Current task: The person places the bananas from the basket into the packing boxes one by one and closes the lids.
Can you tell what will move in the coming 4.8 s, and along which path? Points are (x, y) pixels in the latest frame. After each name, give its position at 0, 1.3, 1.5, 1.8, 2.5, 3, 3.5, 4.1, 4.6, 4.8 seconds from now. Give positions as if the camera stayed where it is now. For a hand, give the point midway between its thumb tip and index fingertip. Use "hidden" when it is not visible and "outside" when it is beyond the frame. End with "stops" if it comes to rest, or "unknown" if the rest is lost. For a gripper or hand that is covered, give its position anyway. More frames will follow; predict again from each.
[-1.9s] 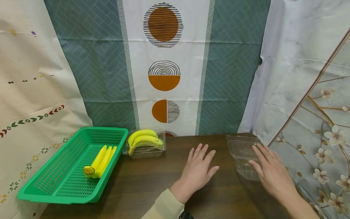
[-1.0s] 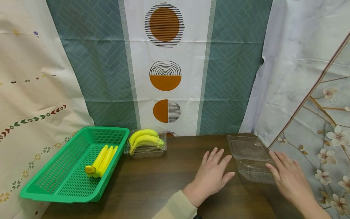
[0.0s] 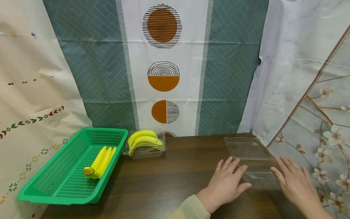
right hand: (273, 162) (276, 164) (276, 165) (275, 167) (275, 173) (276, 173) (275, 173) (271, 171) (266, 170) (265, 170)

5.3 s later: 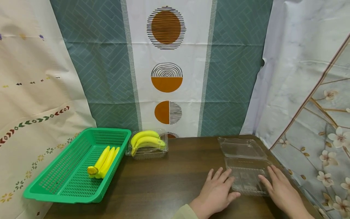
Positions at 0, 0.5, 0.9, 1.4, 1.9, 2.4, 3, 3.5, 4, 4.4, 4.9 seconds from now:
clear plastic clamshell box: (246, 164) (243, 163) (239, 163) (236, 163) (232, 162) (227, 162) (222, 161) (216, 161) (211, 161) (207, 161) (202, 161)
left hand: (237, 187) (234, 183) (231, 180) (227, 178) (222, 177) (217, 177) (212, 177) (206, 177) (200, 176) (196, 175) (191, 175)
right hand: (264, 171) (260, 170) (255, 171) (252, 171) (247, 171) (242, 171) (237, 170) (230, 170) (225, 169) (222, 168) (218, 167)

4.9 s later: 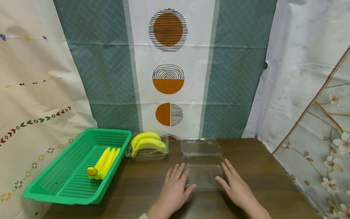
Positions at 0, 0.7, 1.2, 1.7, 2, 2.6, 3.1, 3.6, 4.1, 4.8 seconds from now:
left hand: (191, 178) (186, 177) (183, 177) stops

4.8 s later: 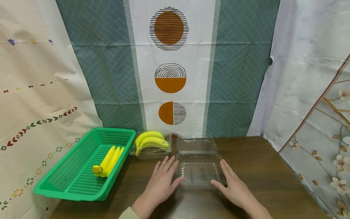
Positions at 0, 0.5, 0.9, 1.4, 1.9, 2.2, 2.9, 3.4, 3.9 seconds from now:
left hand: (179, 170) (173, 166) (168, 164) (162, 161) (154, 157) (149, 155) (132, 150) (119, 148) (112, 146)

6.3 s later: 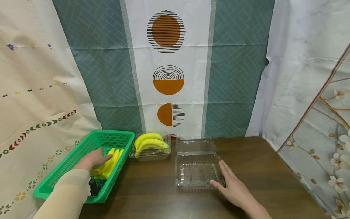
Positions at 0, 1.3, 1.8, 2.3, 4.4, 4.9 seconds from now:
bunch of yellow bananas: (109, 165) (109, 165) (110, 163) (110, 164) (110, 161) (111, 154)
left hand: (104, 153) (106, 162) (105, 164) (106, 165) (104, 160) (103, 151)

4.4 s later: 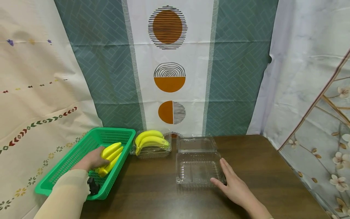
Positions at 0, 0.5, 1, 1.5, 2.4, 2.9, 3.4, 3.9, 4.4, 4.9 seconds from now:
bunch of yellow bananas: (110, 158) (112, 151) (113, 146) (116, 141) (131, 137) (139, 137) (147, 138) (155, 138) (162, 140) (169, 140)
left hand: (105, 157) (104, 148) (105, 143) (109, 138) (126, 132) (133, 131) (142, 132) (149, 133) (157, 134) (165, 134)

